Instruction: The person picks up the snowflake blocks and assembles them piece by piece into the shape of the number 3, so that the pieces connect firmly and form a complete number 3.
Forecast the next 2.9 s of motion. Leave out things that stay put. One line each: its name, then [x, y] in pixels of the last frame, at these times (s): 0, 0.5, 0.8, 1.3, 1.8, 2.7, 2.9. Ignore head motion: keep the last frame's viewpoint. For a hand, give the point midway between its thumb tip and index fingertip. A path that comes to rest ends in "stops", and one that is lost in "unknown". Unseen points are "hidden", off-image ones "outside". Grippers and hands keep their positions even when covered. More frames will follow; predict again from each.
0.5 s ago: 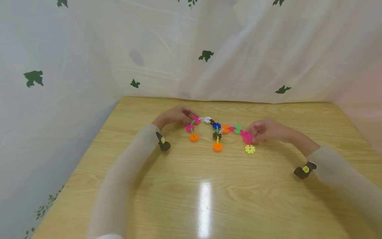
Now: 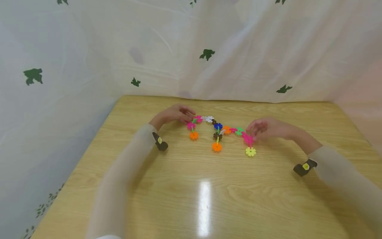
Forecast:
multicolored snowflake block assembly: [219, 128] [219, 127] [219, 127] [221, 126] [225, 126] stops
yellow snowflake block: [251, 152] [251, 152] [251, 152] [252, 151] [246, 159] [241, 163] [240, 163]
left hand: [194, 118] [186, 123] [188, 126] [193, 124] [199, 118] [200, 117] [200, 122]
right hand: [251, 136] [241, 129] [240, 131] [242, 131] [245, 137] [245, 142] [244, 142]

